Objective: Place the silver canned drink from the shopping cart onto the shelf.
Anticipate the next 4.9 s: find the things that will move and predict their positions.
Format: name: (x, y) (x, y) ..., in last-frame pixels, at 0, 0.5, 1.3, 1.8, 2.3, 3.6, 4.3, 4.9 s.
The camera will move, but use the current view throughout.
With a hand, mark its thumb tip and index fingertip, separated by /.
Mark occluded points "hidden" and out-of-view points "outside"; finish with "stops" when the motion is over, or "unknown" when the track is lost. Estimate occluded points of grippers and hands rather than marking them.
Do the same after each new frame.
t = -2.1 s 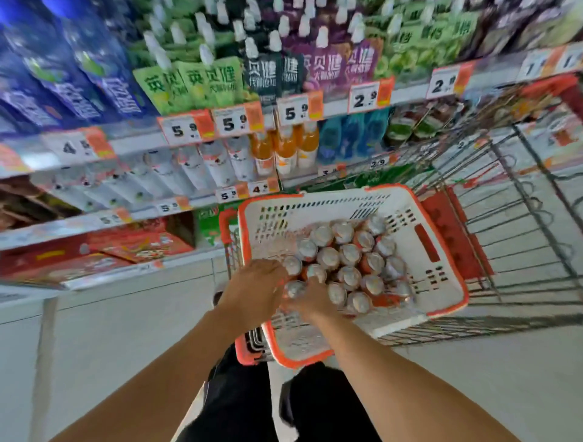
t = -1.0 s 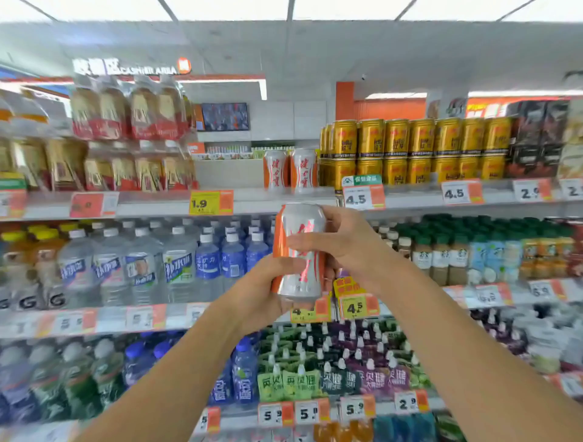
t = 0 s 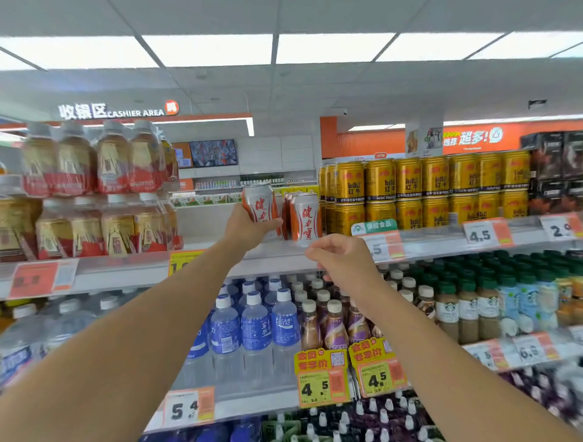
silver and orange drink can: (261, 210) (271, 210) (277, 215) (276, 216) (276, 216) hidden (276, 223) (276, 223)
silver and orange drink can: hidden hidden hidden hidden hidden outside outside (214, 199)
left hand: (282, 223)/(263, 211) (283, 234)/(259, 211) (295, 233)/(286, 230) (301, 229)/(279, 227) (298, 229)/(273, 228) outside outside (247, 204)/(227, 207)
right hand: (307, 249)/(307, 249) (307, 262)/(305, 264) (318, 248)/(319, 248) (296, 231)/(316, 231) (300, 232)/(315, 233) outside outside (250, 254)/(252, 254)

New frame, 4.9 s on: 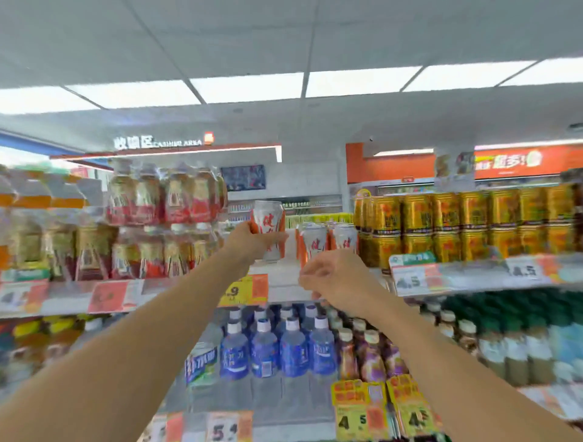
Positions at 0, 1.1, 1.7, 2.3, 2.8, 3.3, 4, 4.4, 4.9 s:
silver and orange drink can: (268, 230) (280, 244) (286, 242) (294, 271) hidden hidden hidden hidden hidden
silver and orange drink can: hidden hidden hidden hidden outside outside (282, 267) (279, 246) (283, 243)
left hand: (294, 234)/(275, 235) (295, 249)/(282, 249) (297, 250)/(288, 248) (296, 317)/(298, 318) outside outside (300, 272)/(298, 272) (291, 260)/(289, 255) (293, 256)/(288, 246)
right hand: (298, 279)/(300, 280) (304, 275)/(303, 276) (312, 285)/(310, 287) (376, 427)/(374, 434) outside outside (328, 324)/(343, 326) (311, 270)/(320, 275) (311, 268)/(317, 275)

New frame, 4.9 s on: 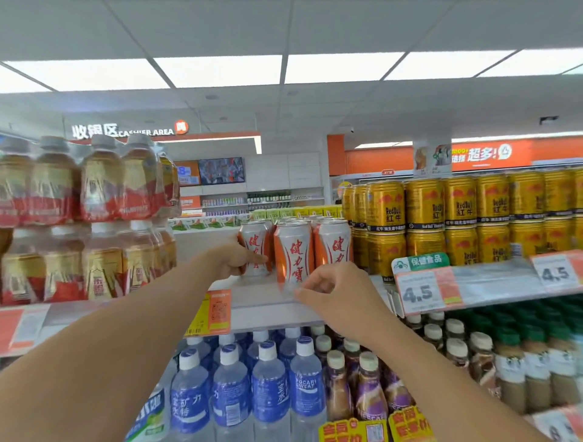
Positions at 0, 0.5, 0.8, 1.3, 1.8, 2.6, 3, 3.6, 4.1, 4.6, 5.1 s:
silver and orange drink can: hidden hidden hidden hidden hidden outside (280, 318) (248, 253) (256, 253) hidden hidden
left hand: (269, 263)/(262, 250) (272, 265)/(264, 251) (256, 254)/(248, 254) outside unknown
right hand: (291, 286)/(301, 295) (296, 302)/(302, 307) (326, 332)/(331, 340) outside outside outside (275, 333)/(299, 297) (306, 317)/(310, 329) (313, 341)/(314, 351) outside unknown

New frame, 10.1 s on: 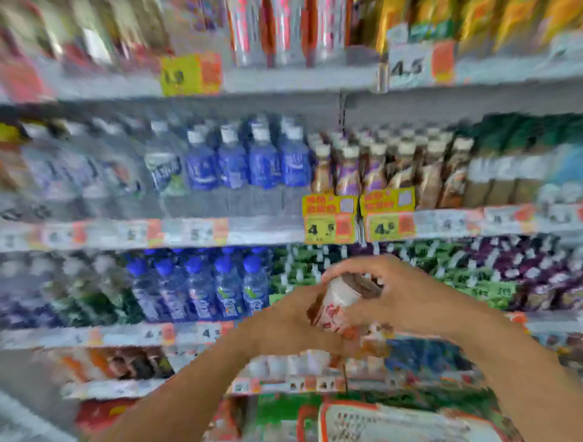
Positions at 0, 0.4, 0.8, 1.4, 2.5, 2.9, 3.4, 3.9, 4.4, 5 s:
silver and orange drink can: (342, 303) outside outside (209, 7) hidden hidden hidden outside hidden hidden
silver and orange drink can: hidden hidden hidden hidden outside outside outside (227, 66) outside outside
left hand: (348, 350)/(352, 315) outside/(172, 1) outside (231, 23)/(230, 30) (357, 355)/(357, 348) outside outside/(400, 437) (285, 163)/(270, 140) outside (216, 11)/(210, 17)
right hand: (335, 316)/(320, 279) (223, 12)/outside (223, 6)/(231, 14) (247, 37)/(247, 42) (363, 354)/(368, 360) outside outside (267, 117)/(269, 110) outside (218, 11)/(222, 14)

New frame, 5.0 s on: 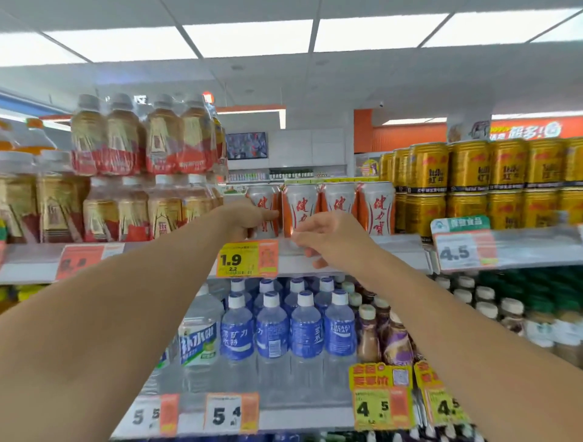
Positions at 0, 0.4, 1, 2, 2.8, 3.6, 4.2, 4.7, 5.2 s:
silver and orange drink can: (263, 210) (266, 212) (285, 223) (285, 223) (285, 223) hidden hidden hidden hidden
silver and orange drink can: hidden hidden hidden outside (299, 316) (261, 207) (262, 203) hidden hidden
left hand: (277, 214)/(272, 220) (282, 212)/(276, 221) (276, 246)/(276, 238) outside (343, 355)/(323, 336) (282, 218)/(274, 213) (281, 214)/(267, 216) outside outside
right hand: (293, 235)/(294, 235) (297, 244)/(299, 244) (344, 322)/(343, 325) outside (323, 342)/(325, 311) (309, 254)/(313, 250) (321, 266)/(323, 260) outside outside

